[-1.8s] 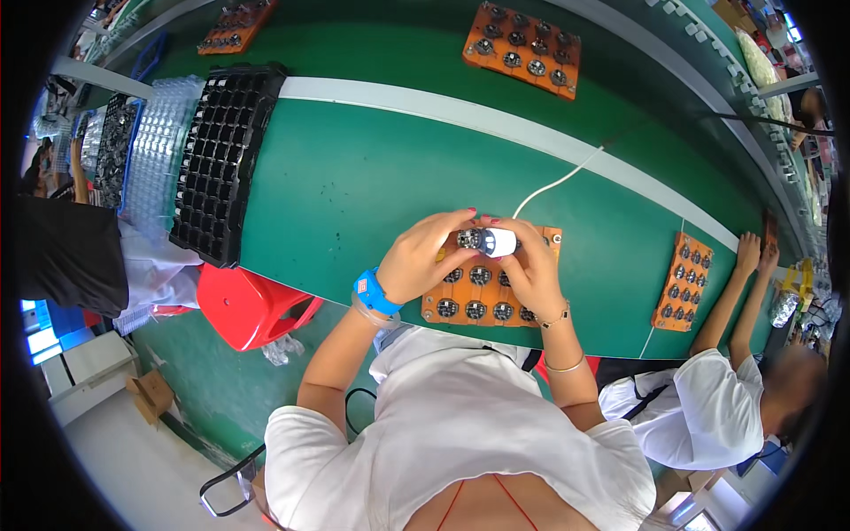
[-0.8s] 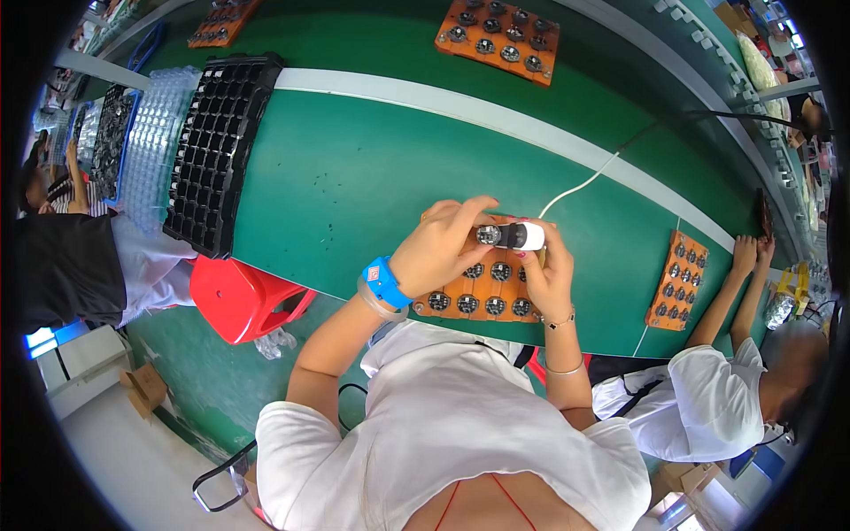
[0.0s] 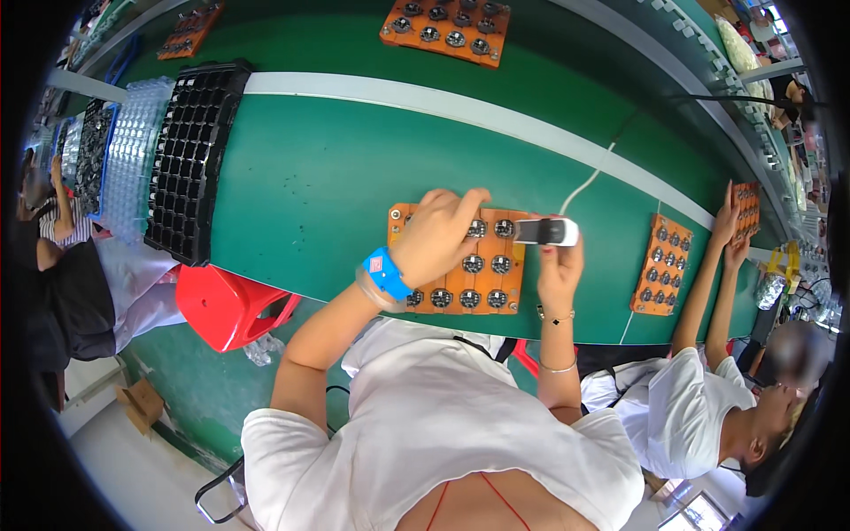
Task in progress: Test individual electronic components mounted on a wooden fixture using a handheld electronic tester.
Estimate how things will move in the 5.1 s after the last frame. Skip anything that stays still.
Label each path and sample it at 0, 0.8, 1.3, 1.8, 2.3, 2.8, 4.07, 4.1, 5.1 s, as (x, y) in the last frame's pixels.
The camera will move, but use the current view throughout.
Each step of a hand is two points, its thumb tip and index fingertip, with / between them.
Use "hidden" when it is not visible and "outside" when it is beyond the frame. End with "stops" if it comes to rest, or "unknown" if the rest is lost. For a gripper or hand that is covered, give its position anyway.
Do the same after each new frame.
white and black handheld tester with cord: (550, 232) (561, 237) (564, 226) (544, 238) (559, 263) (534, 275) (523, 271) (520, 274) (505, 284)
left hand: (481, 241)/(489, 200) (499, 241)/(502, 235) (525, 242)/(527, 235) (516, 247)/(526, 220) (502, 273)/(505, 258) (504, 281)/(500, 272) (486, 285)/(484, 277) (485, 286)/(484, 278) (476, 296)/(483, 259)
right hand: (542, 241)/(547, 218) (553, 245)/(562, 223) (563, 239)/(567, 217) (540, 247)/(546, 223) (552, 271)/(558, 250) (528, 283)/(533, 260) (518, 275)/(522, 251) (515, 278)/(519, 254) (497, 290)/(498, 265)

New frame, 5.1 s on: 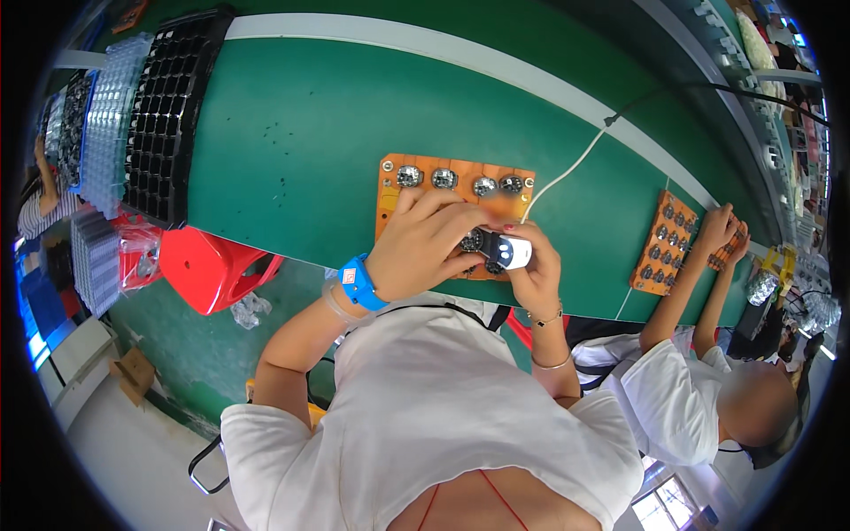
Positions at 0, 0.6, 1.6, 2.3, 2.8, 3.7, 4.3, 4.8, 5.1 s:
white and black handheld tester with cord: (507, 250) (526, 243) (460, 240) (475, 282) (443, 281) (491, 276) (488, 274) stops
left hand: (475, 262)/(486, 221) (440, 237)/(447, 212) (426, 241)/(428, 208) (407, 274)/(401, 251) (409, 284)/(398, 272) (428, 272)/(435, 256) (430, 272)/(433, 268) stops
right hand: (497, 255)/(501, 228) (514, 249)/(524, 221) (462, 248)/(463, 218) (467, 283)/(470, 260) (445, 286)/(443, 258) (483, 282)/(493, 257) (483, 281)/(488, 255) stops

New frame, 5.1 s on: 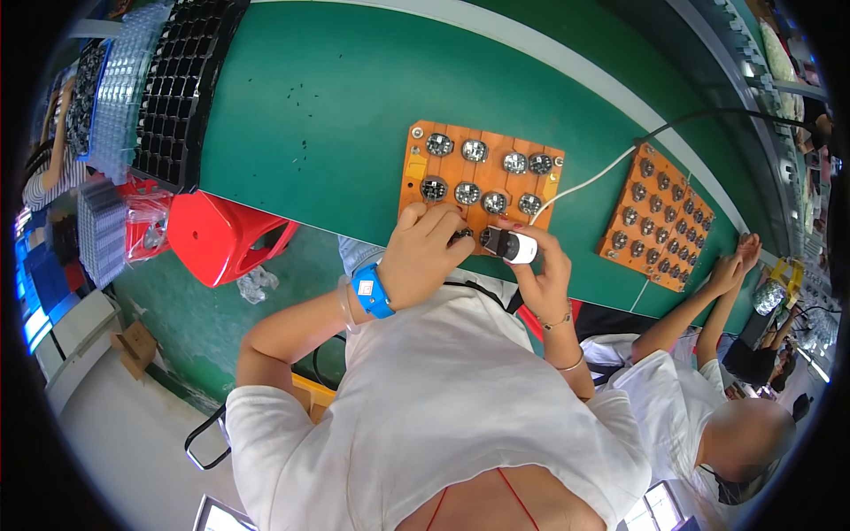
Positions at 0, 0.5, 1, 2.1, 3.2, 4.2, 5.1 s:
white and black handheld tester with cord: (513, 246) (512, 252) (563, 255) (582, 257) (573, 247) (574, 258) (664, 251)
orange wooden fixture with twelve components: (479, 194) (479, 194) (479, 194) (479, 194) (479, 194) (479, 194) (475, 165)
left hand: (452, 247)/(462, 244) (474, 255)/(473, 249) (474, 250)/(481, 236) (491, 255)/(506, 230) (521, 256)/(520, 249) (521, 255)/(527, 247) (458, 225)/(453, 166)
right hand: (507, 254)/(514, 227) (507, 258)/(514, 232) (551, 263)/(565, 239) (566, 259)/(581, 239) (563, 253)/(575, 231) (570, 266)/(580, 239) (658, 255)/(671, 254)

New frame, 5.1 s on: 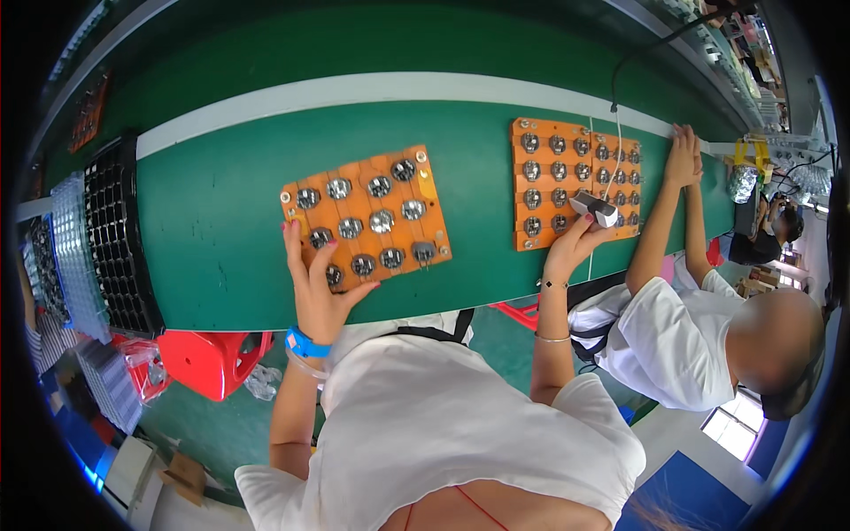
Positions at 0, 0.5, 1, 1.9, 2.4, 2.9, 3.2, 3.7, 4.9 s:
white and black handheld tester with cord: (595, 208) (581, 212) (577, 209) (450, 157) (417, 182) (371, 203) (380, 201) (381, 205) (414, 188)
orange wooden fixture with twelve components: (367, 220) (385, 33) (361, 8) stops
orange wooden fixture with twelve components: (547, 183) (547, 183) (550, 181) (383, 221) (367, 236) stops
left hand: (372, 282)/(335, 239) (371, 69)/(361, 9) (492, 138)/(515, 123) (330, 276)/(335, 270) (323, 220)/(314, 198) (343, 226)/(328, 191) (345, 225)/(325, 188) (347, 226)/(323, 180) (361, 215)/(352, 168)
right hand: (590, 215)/(605, 207) (572, 219)/(588, 209) (568, 215)/(586, 209) (445, 168)/(454, 143) (413, 196)/(413, 165) (369, 221)/(357, 184) (379, 213)/(366, 180) (374, 217)/(362, 185) (402, 205)/(405, 170)

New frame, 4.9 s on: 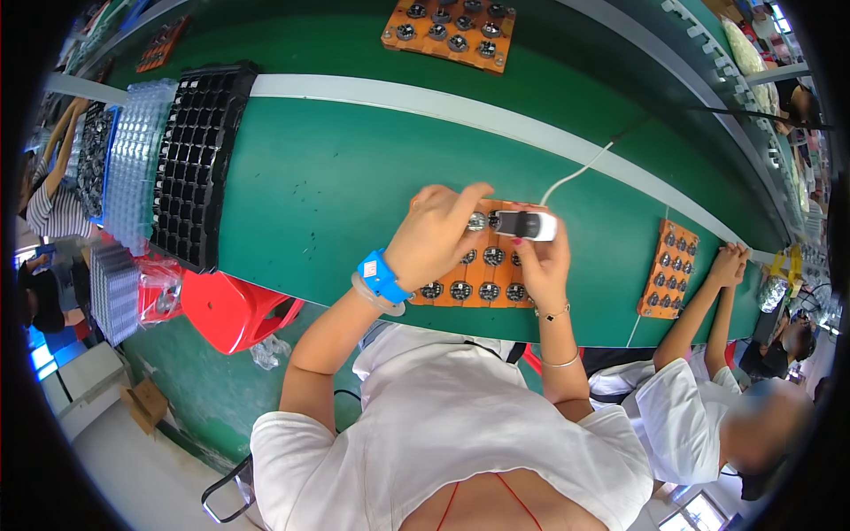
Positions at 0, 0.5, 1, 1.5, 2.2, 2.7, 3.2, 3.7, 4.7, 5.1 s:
white and black handheld tester with cord: (529, 226) (534, 227) (577, 224) (572, 229) (563, 232) (572, 264) (548, 266) (555, 273) (501, 269) (532, 264)
left hand: (476, 234)/(488, 192) (505, 233)/(516, 203) (494, 226)/(513, 193) (514, 225)/(533, 197) (536, 238)/(555, 207) (518, 266)/(530, 242) (524, 272)/(531, 253) (496, 270)/(503, 246) (468, 272)/(475, 245) (460, 271)/(464, 238)
right hand: (514, 237)/(526, 209) (528, 236)/(537, 211) (557, 234)/(571, 210) (556, 240)/(570, 215) (550, 242)/(561, 216) (559, 272)/(571, 248) (539, 275)/(548, 251) (544, 278)/(556, 253) (505, 275)/(503, 248) (514, 275)/(525, 245)

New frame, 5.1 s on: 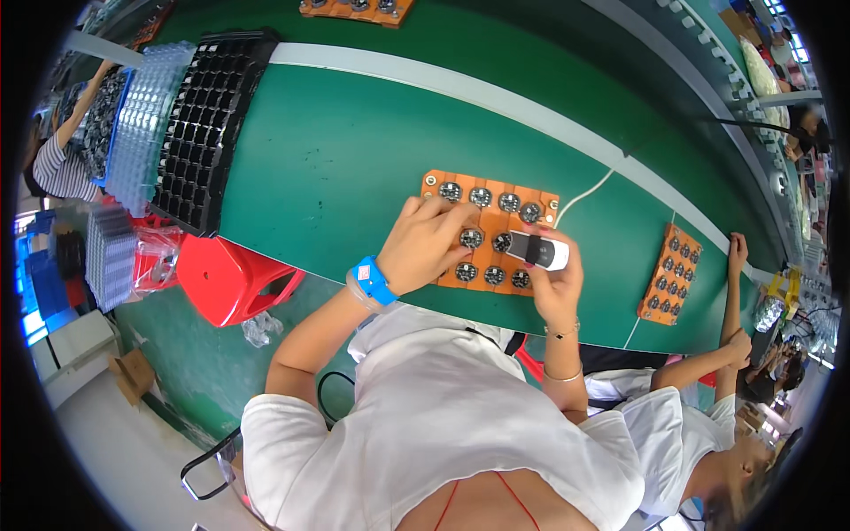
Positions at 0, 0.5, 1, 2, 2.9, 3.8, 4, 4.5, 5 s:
white and black handheld tester with cord: (541, 251) (482, 243) (507, 277) (518, 288) (545, 292) (557, 294) (556, 294) (686, 287) (699, 272)
left hand: (467, 253)/(474, 219) (451, 250)/(454, 219) (433, 267)/(433, 239) (464, 287)/(472, 264) (495, 289)/(508, 271) (526, 293)/(541, 274) (529, 294)/(545, 274) (483, 299)/(492, 261) (473, 281)/(474, 237)
right hand: (521, 260)/(534, 231) (483, 251)/(479, 223) (500, 281)/(503, 253) (512, 295)/(517, 270) (538, 299)/(546, 273) (551, 299)/(560, 276) (548, 300)/(558, 277) (676, 283)/(692, 280) (672, 254)/(689, 249)

